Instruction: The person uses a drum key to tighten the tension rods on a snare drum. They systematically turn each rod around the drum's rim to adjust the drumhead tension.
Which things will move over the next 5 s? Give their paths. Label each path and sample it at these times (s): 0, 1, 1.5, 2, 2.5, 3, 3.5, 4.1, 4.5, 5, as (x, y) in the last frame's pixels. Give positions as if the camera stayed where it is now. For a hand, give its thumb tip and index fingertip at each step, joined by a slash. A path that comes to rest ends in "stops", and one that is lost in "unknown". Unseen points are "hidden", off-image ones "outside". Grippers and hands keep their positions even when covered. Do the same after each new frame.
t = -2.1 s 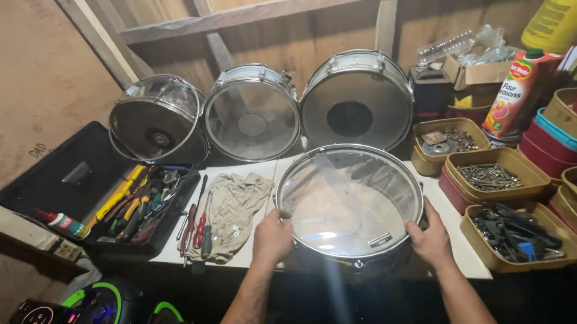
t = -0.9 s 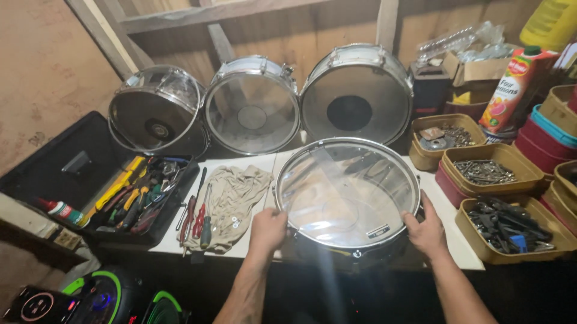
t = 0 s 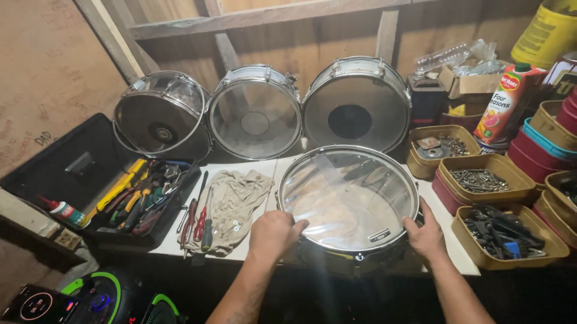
metal T-shaped drum key: hidden hidden (291, 223) (266, 209) (263, 207) (261, 204) (268, 209) (267, 206) (266, 203) (246, 208)
left hand: (302, 222)/(294, 227) (303, 224)/(280, 251) (299, 223)/(292, 217) (271, 209)/(272, 204) (276, 210)/(275, 212) (274, 199)/(268, 213) (284, 206)/(279, 207) (278, 194)/(268, 207) (277, 212)/(272, 190) (259, 208)/(253, 218)
right hand: (405, 218)/(421, 197) (408, 219)/(420, 198) (389, 232)/(421, 218) (394, 212)/(410, 188) (396, 207)/(427, 190) (329, 226)/(332, 207) (327, 228)/(332, 207) (328, 230)/(333, 207) (327, 228)/(332, 208) (327, 230)/(331, 218)

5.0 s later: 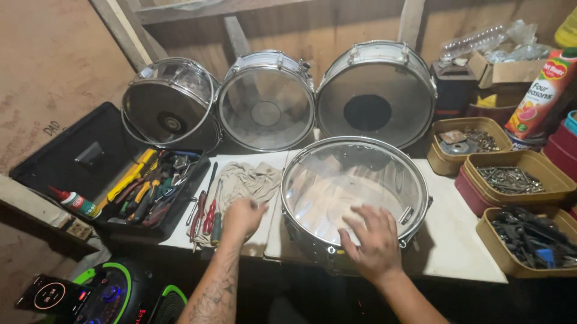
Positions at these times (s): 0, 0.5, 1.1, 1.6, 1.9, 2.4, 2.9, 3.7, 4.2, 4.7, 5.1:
metal T-shaped drum key: (254, 205) (267, 215) stops
metal tension rod: (331, 250) (331, 250) (302, 235) (293, 241) (293, 244) (293, 245) (294, 245) (293, 244) (294, 242) (292, 237) (293, 235)
left hand: (268, 206)/(261, 215) (285, 222)/(288, 222) (304, 243)/(301, 241) (300, 239)/(300, 242) (299, 245)/(304, 240) (300, 240)/(301, 237) (302, 241)/(305, 237) (303, 245)/(303, 242) (297, 243)/(299, 233) (300, 233)/(299, 230) (299, 231)/(297, 225)
right hand: (340, 232)/(345, 219) (349, 252)/(350, 245) (327, 239)/(327, 232) (296, 236)/(305, 230) (295, 236)/(305, 231) (298, 232)/(307, 231) (302, 233)/(303, 230) (298, 234)/(307, 229) (300, 235)/(302, 233) (317, 218)/(309, 212) (317, 218)/(309, 212)

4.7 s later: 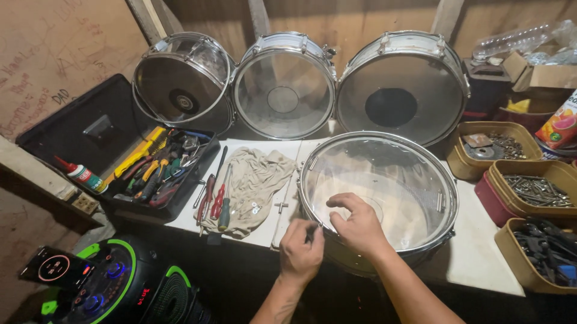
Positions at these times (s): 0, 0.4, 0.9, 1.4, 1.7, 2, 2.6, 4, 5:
beige cloth rag: (252, 189) (252, 189) (252, 189) (252, 189) (252, 189) (252, 189) (252, 188) (258, 199) (258, 199)
metal tension rod: (311, 232) (313, 230) (304, 226) (228, 187) hidden hidden hidden hidden hidden
left hand: (318, 228)/(317, 225) (317, 226)/(316, 220) (312, 221)/(312, 217) (237, 186)/(235, 185) (269, 231)/(262, 221) (276, 244)/(267, 232) (270, 229)/(257, 216) (302, 216)/(298, 203) (322, 238)/(326, 238)
right hand: (336, 214)/(327, 207) (336, 214)/(327, 207) (340, 213)/(329, 207) (339, 213)/(330, 207) (322, 231)/(321, 219) (324, 234)/(325, 229) (324, 238)/(325, 228) (358, 250)/(373, 257) (321, 234)/(324, 228)

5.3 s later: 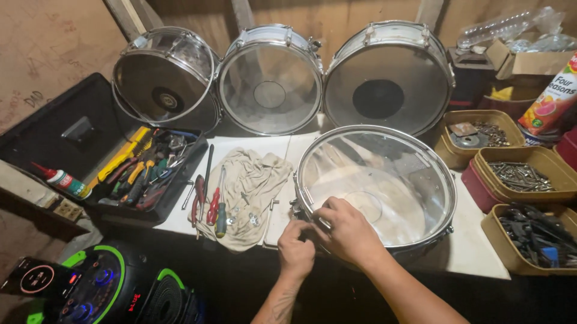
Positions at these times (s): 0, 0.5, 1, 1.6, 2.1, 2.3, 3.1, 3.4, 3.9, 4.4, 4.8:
metal tension rod: (314, 228) (317, 225) (323, 221) (323, 221) (324, 221) (324, 221) (319, 222) (317, 222) (315, 221) stops
left hand: (305, 241)/(314, 227) (313, 232)/(317, 225) (308, 239)/(317, 231) (313, 233)/(315, 226) (319, 232)/(320, 226) (312, 237)/(317, 229) (314, 232)/(316, 230) (315, 232)/(317, 228) (310, 237)/(315, 229) (317, 228)/(317, 223) (316, 229)/(317, 224)

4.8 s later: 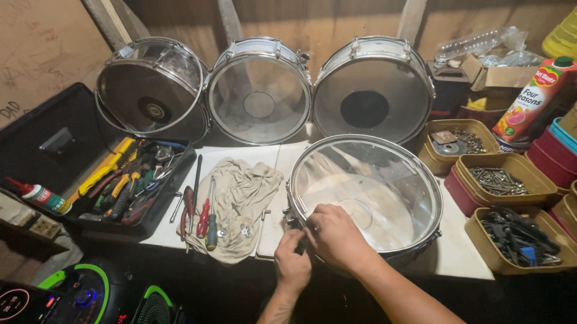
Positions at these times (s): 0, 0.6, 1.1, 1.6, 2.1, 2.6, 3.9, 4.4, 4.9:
snare drum with clear head: (366, 197) (367, 196) (368, 196) (369, 196) (369, 196) (371, 196) (377, 202) stops
metal tension rod: (307, 232) (311, 228) (310, 231) (309, 233) (313, 228) (234, 198) (240, 207) stops
left hand: (310, 239)/(311, 234) (313, 238)/(312, 238) (303, 247)/(310, 238) (311, 234)/(315, 226) (315, 227)/(311, 223) (240, 194)/(237, 199) (326, 259)/(328, 249) (332, 254)/(328, 253) (323, 255)/(328, 252)
right hand: (306, 230)/(313, 231) (305, 234)/(316, 228) (304, 235)/(320, 229) (310, 225)/(313, 225) (335, 233)/(337, 227) (326, 263)/(335, 235) (332, 244)/(332, 238) (326, 253)/(333, 242) (329, 247)/(334, 244)

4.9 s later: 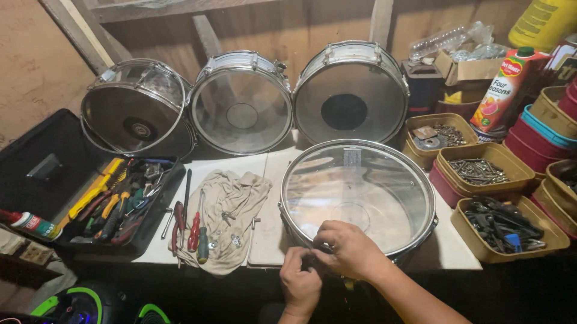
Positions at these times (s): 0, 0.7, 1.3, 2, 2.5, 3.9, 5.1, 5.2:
metal tension rod: (313, 256) (311, 253) (309, 259) (308, 258) (306, 257) (194, 209) (225, 221) (225, 221)
left hand: (309, 260)/(314, 256) (316, 257)/(314, 257) (308, 260)/(314, 253) (316, 256)/(312, 256) (314, 255)/(311, 260) (197, 202)/(200, 207) (326, 267)/(322, 274) (324, 266)/(325, 277)
right hand: (313, 251)/(318, 248) (315, 253)/(320, 244) (311, 249)/(319, 248) (312, 249)/(320, 241) (312, 249)/(323, 246) (332, 275)/(336, 255) (333, 261)/(328, 258) (330, 262)/(327, 261)

